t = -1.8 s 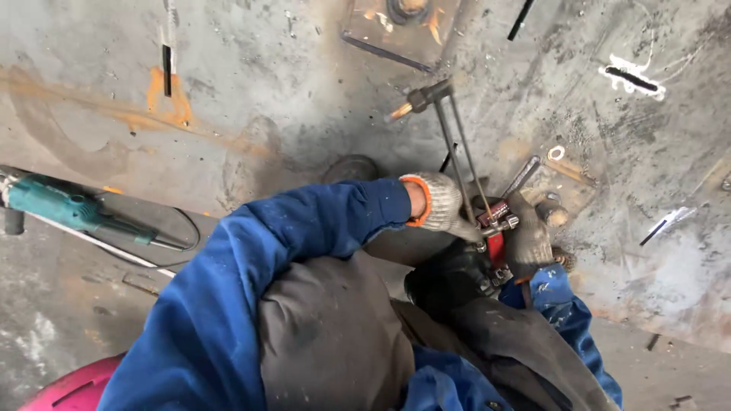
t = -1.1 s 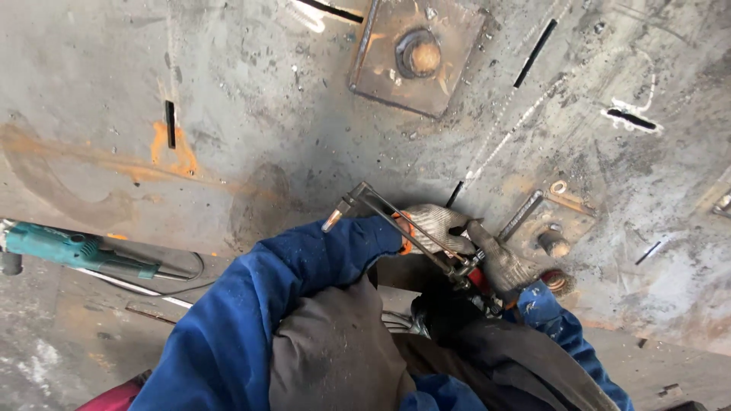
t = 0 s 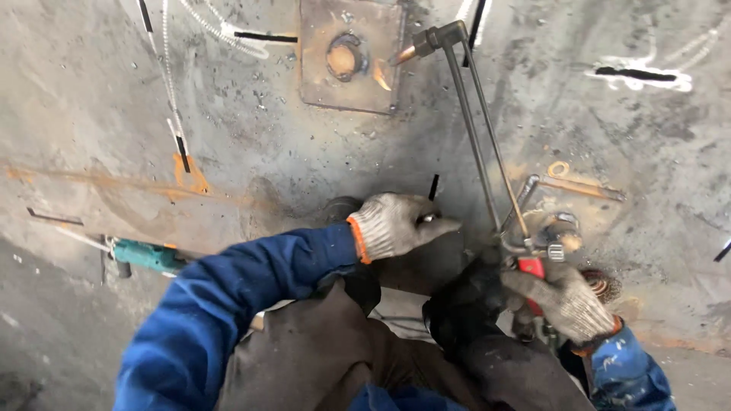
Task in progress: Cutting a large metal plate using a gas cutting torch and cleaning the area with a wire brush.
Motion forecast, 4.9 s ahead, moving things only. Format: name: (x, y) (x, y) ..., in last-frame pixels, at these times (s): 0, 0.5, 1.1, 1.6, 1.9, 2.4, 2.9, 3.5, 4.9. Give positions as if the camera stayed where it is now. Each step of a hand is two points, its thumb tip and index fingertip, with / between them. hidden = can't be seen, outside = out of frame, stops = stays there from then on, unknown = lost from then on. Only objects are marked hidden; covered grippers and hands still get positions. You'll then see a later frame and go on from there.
gas cutting torch with red handle: (507, 211) (620, 188) (634, 204) (613, 223) (602, 217) (616, 225) (566, 205) (549, 225) (552, 191)
small red lighter: (426, 219) (495, 265) (571, 317) (560, 269) (553, 239) (541, 188) (535, 121) (536, 95) (474, 263)
left hand: (450, 229)/(435, 216) (425, 243)/(430, 229) (526, 288)/(521, 278) (545, 312)/(524, 289) (543, 310)/(517, 288) (546, 184)/(561, 200) (566, 96)/(568, 98) (558, 79)/(570, 79) (500, 252)/(489, 243)
right hand: (513, 280)/(511, 281) (585, 249)/(581, 239) (586, 251)/(587, 246) (580, 250)/(577, 252) (574, 244)/(575, 241) (575, 258)/(584, 251) (539, 261)/(546, 258) (523, 270)/(533, 265) (524, 230)/(540, 225)

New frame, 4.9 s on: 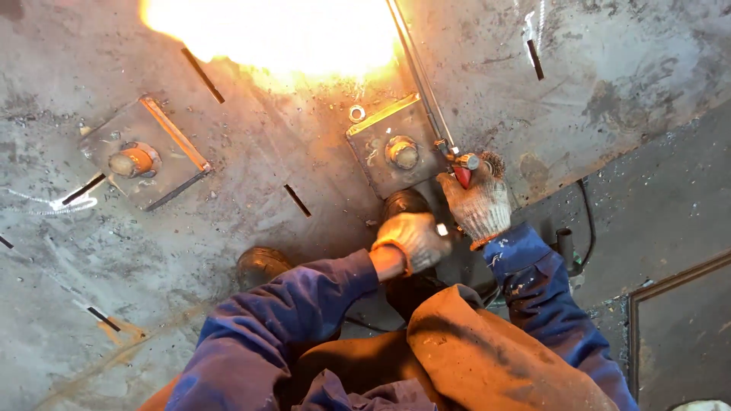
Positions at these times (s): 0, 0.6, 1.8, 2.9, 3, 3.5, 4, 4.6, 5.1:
gas cutting torch with red handle: (440, 128) (440, 132) (448, 135) (446, 140) (445, 141) (451, 147) (457, 144) (453, 147) (457, 142)
left hand: (454, 204)/(441, 202) (462, 241)/(458, 235) (461, 244)/(455, 240) (521, 190)/(518, 164) (519, 189)/(518, 167) (464, 262)/(438, 250) (456, 258)/(449, 251) (444, 261)/(426, 252) (467, 227)/(457, 212)
right hand: (442, 181)/(455, 165) (442, 181)/(455, 165) (447, 181)/(465, 175) (449, 200)/(458, 185) (452, 202)/(463, 188) (459, 196)/(469, 197) (449, 195)/(465, 190) (447, 200)/(468, 207) (455, 204)/(464, 196)

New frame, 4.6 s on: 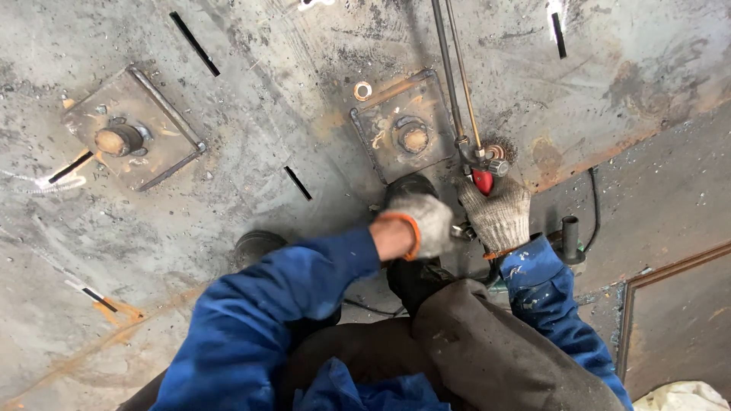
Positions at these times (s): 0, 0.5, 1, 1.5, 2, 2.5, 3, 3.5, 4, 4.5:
gas cutting torch with red handle: (466, 126) (471, 121) (471, 123) (462, 121) (447, 114) (450, 113) stops
small red lighter: hidden (456, 209) (451, 180) (446, 152) (485, 169) (484, 165) (474, 163) stops
left hand: (451, 245)/(433, 235) (482, 213)/(471, 197) (472, 246)/(457, 235) (475, 159)/(448, 154) (492, 172)/(500, 152) (487, 176)/(497, 147) (477, 172)/(488, 133) (475, 169)/(488, 132) (476, 171)/(495, 129) (477, 169)/(494, 128)
right hand: (457, 182)/(478, 189) (466, 187)/(475, 178) (461, 178)/(474, 178) (464, 177)/(476, 183) (471, 195)/(471, 176) (461, 209)/(466, 205) (457, 206)/(464, 199) stops

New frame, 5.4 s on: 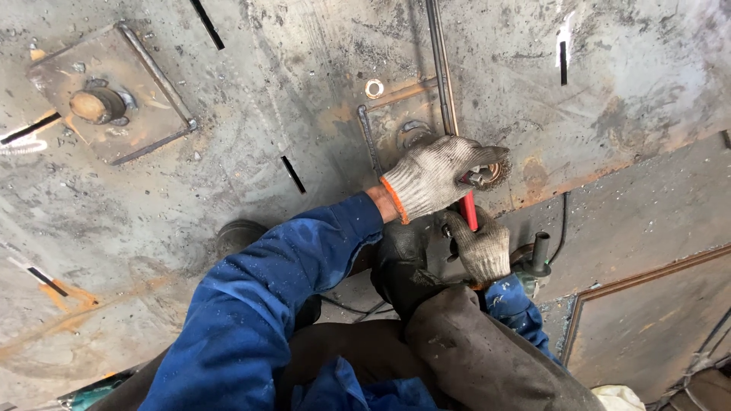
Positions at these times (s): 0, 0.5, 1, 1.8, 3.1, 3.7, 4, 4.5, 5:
left hand: (469, 186)/(480, 151) (469, 185)/(492, 158) (472, 183)/(493, 157) (477, 181)/(487, 158) (475, 189)/(492, 159) (491, 187)/(493, 163) (489, 185)/(496, 163) (489, 184)/(494, 162) (475, 188)/(476, 161)

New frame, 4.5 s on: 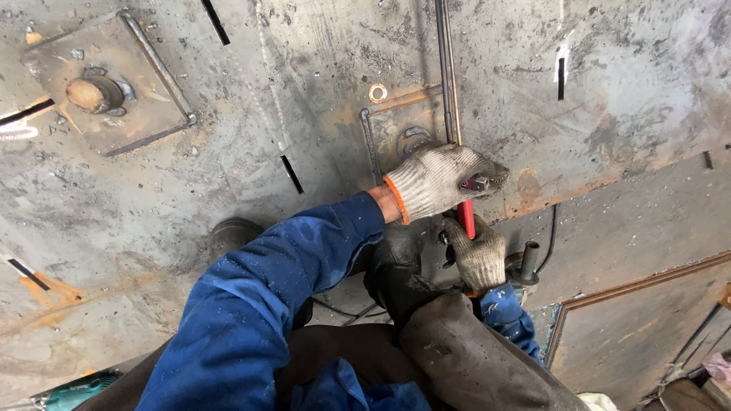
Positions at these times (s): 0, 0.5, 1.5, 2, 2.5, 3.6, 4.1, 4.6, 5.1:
left hand: (487, 190)/(491, 169) (472, 193)/(474, 167) (473, 188)/(489, 164) (484, 190)/(495, 167) (485, 192)/(497, 169) (474, 196)/(475, 166) (471, 197)/(476, 166) (473, 196)/(478, 166) (473, 195)/(463, 169)

